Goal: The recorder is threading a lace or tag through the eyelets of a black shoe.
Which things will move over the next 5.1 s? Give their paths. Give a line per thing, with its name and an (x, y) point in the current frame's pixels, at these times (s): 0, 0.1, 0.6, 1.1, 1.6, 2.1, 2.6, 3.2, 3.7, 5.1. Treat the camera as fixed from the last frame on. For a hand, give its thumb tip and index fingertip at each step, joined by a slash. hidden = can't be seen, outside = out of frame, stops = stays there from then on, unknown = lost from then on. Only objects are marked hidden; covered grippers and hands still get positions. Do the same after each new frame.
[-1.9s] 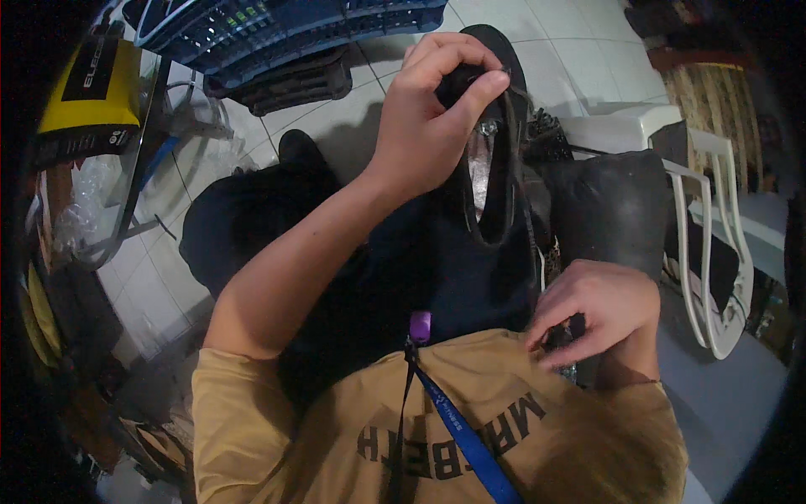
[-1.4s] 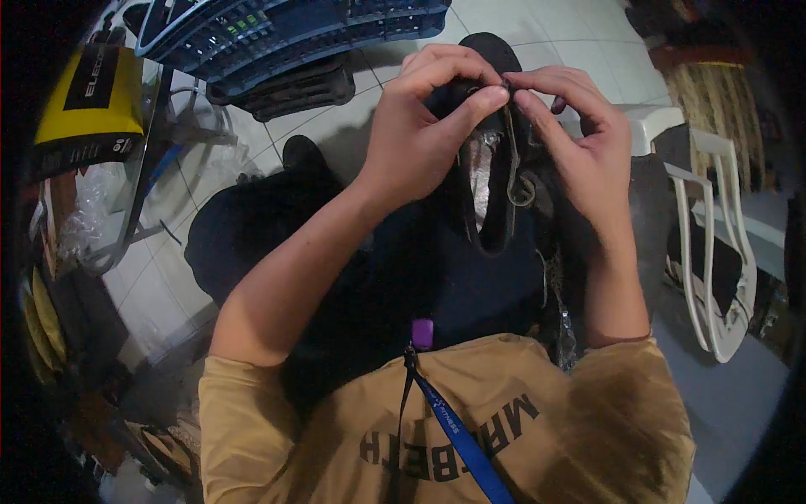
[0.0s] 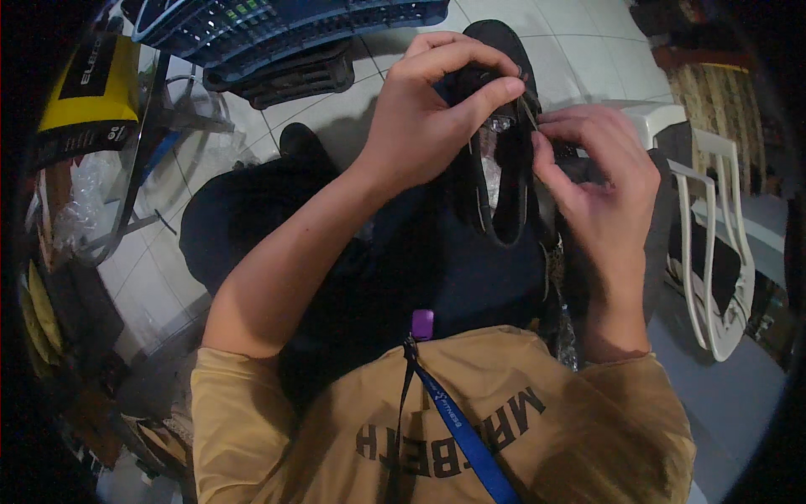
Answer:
brown shoelace: (535, 129) (530, 134) (548, 102) (566, 45) (517, 47) (528, 97) (561, 106) (577, 105) (519, 85) (561, 124)
left hand: (508, 90)/(508, 73) (510, 91)/(509, 73) (512, 105)/(509, 77) (506, 101)/(495, 81) (501, 97)/(489, 78) (502, 93)/(486, 76) (492, 88)/(478, 74) stops
right hand: (543, 141)/(554, 131) (540, 146)/(549, 135) (556, 108)/(563, 95) (652, 53)/(639, 32) (585, 29)/(572, 10) (545, 122)/(544, 102) (611, 130)/(603, 120) (674, 143)/(642, 114) (541, 100)/(546, 70) (595, 162)/(597, 156)

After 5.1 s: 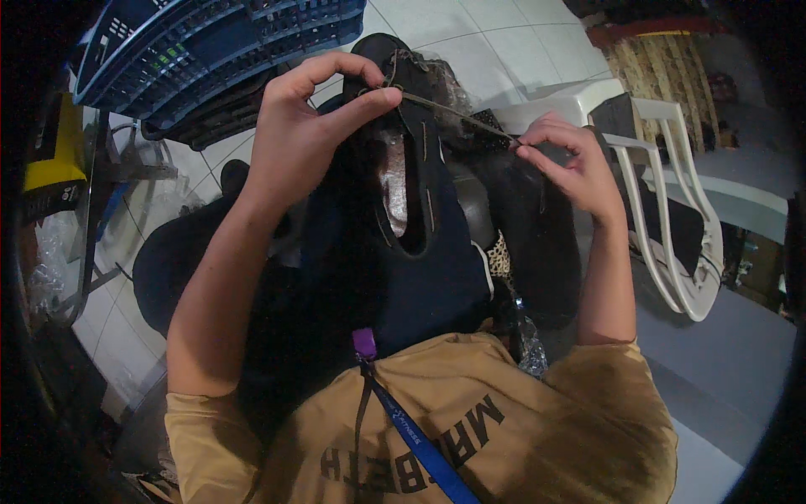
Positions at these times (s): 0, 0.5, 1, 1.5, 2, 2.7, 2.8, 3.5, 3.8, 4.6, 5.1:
brown shoelace: (472, 121) (474, 121) (472, 122) (474, 124) (472, 126) (474, 132) (477, 133) (513, 159) (516, 144) (527, 147) (433, 114)
left hand: (393, 99)/(379, 88) (394, 100)/(383, 87) (395, 99)/(383, 89) (397, 98)/(384, 87) (394, 99)/(381, 86) (394, 96)/(381, 84) (390, 96)/(377, 85) (379, 88)/(368, 81) (372, 91)/(360, 84) (382, 95)/(371, 84) (392, 105)/(383, 84)
right hand: (520, 152)/(522, 145) (521, 158)/(534, 167) (525, 162)/(521, 157) (530, 163)/(525, 148) (534, 171)/(534, 165) (543, 183)/(539, 175) (546, 182)/(541, 173) (625, 226)/(624, 219) (653, 248)/(656, 254) (702, 253)/(672, 255) (469, 116)/(458, 119)

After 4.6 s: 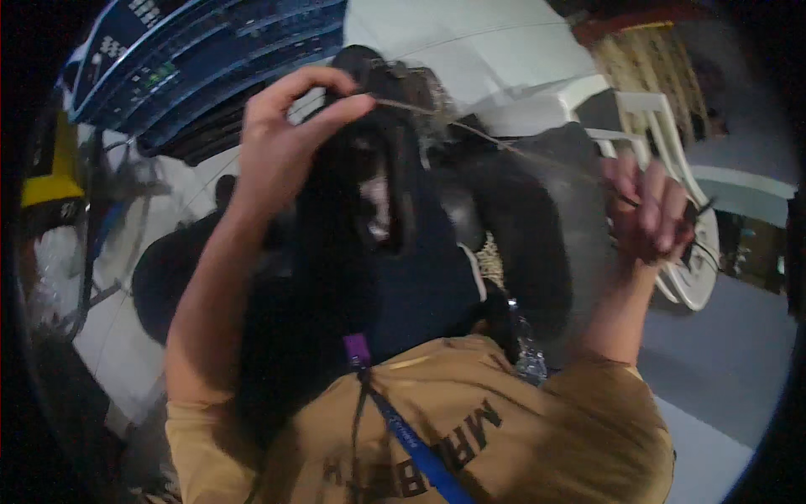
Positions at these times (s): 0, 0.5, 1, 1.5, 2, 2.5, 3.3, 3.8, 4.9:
brown shoelace: (504, 145) (413, 119) (397, 97) (388, 94) (386, 88) (390, 88) (381, 85) (373, 91) (329, 82)
left hand: (364, 104)/(353, 93) (374, 113)/(364, 93) (381, 119)/(368, 100) (378, 120)/(370, 102) (370, 110)/(367, 90) (374, 111)/(371, 90) (361, 97)/(360, 89) (357, 94)/(356, 82) (283, 81)/(287, 81)
right hand: (692, 238)/(661, 244) (447, 119)/(437, 122) (404, 109)/(407, 111) (393, 104)/(398, 109) (395, 96)/(400, 102) (398, 89)/(405, 98) (374, 103)/(395, 101) (376, 105)/(375, 79) (386, 107)/(396, 82)

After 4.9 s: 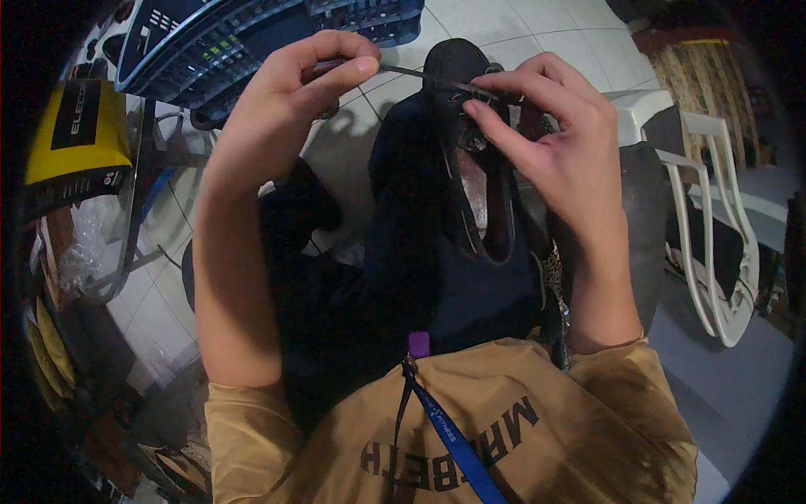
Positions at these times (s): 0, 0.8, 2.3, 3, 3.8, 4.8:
brown shoelace: (422, 74) (415, 74) (449, 86) (484, 83) (474, 92) (450, 90)
left hand: (372, 67)/(372, 67) (323, 60)/(327, 62) (290, 61)/(285, 53) (451, 89)/(460, 80) (425, 98)/(463, 86) (410, 91)/(418, 85)
right hand: (481, 109)/(492, 84) (516, 111)/(510, 78) (471, 99)/(470, 77) (506, 104)/(512, 81) (470, 96)/(497, 54) (465, 104)/(469, 81)

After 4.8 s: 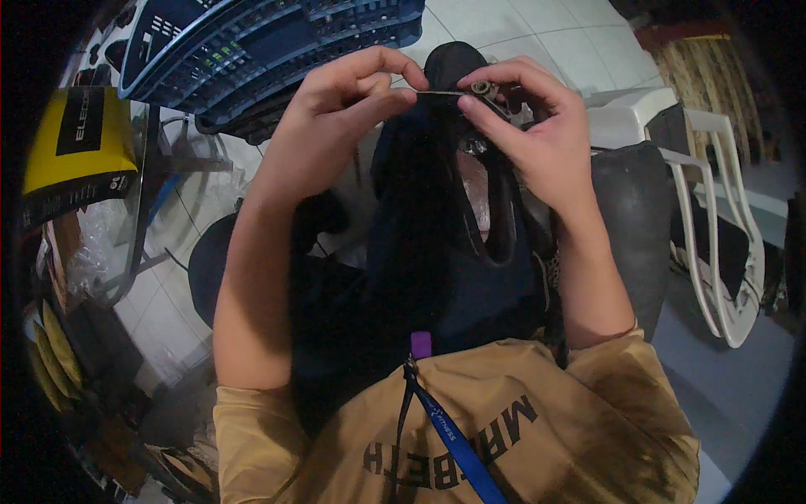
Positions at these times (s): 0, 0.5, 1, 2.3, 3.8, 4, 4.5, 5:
brown shoelace: (447, 93) (432, 81) (482, 91) (456, 90) (476, 100) (480, 104) (473, 99) (470, 100)
left hand: (407, 95)/(416, 90) (359, 81)/(374, 75) (367, 72)/(368, 41) (439, 97)/(432, 79) (454, 107)/(471, 87) (453, 112)/(472, 89) (458, 108)/(468, 80) (454, 109)/(464, 91)
right hand: (462, 107)/(465, 84) (468, 94)/(476, 75) (460, 109)/(470, 70) (479, 111)/(481, 80) (494, 116)/(492, 71) (491, 114)/(489, 54) (501, 108)/(496, 79) (491, 92)/(494, 74)

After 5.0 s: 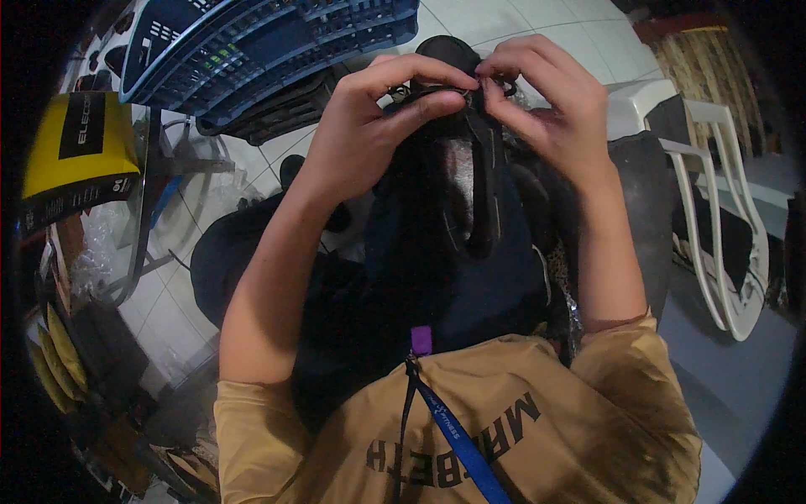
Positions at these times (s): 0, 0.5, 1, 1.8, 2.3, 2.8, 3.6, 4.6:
left hand: (451, 102)/(460, 85) (442, 107)/(457, 87) (437, 100)/(441, 82) (449, 120)/(465, 81) (456, 115)/(468, 88) (459, 120)/(469, 96) (452, 117)/(463, 98) (425, 111)/(431, 84)
right hand: (487, 86)/(489, 67) (484, 78)/(478, 58) (468, 109)/(464, 76) (488, 107)/(481, 62) (489, 106)/(486, 69) (488, 104)/(485, 80) (481, 100)/(490, 82) (485, 132)/(497, 87)

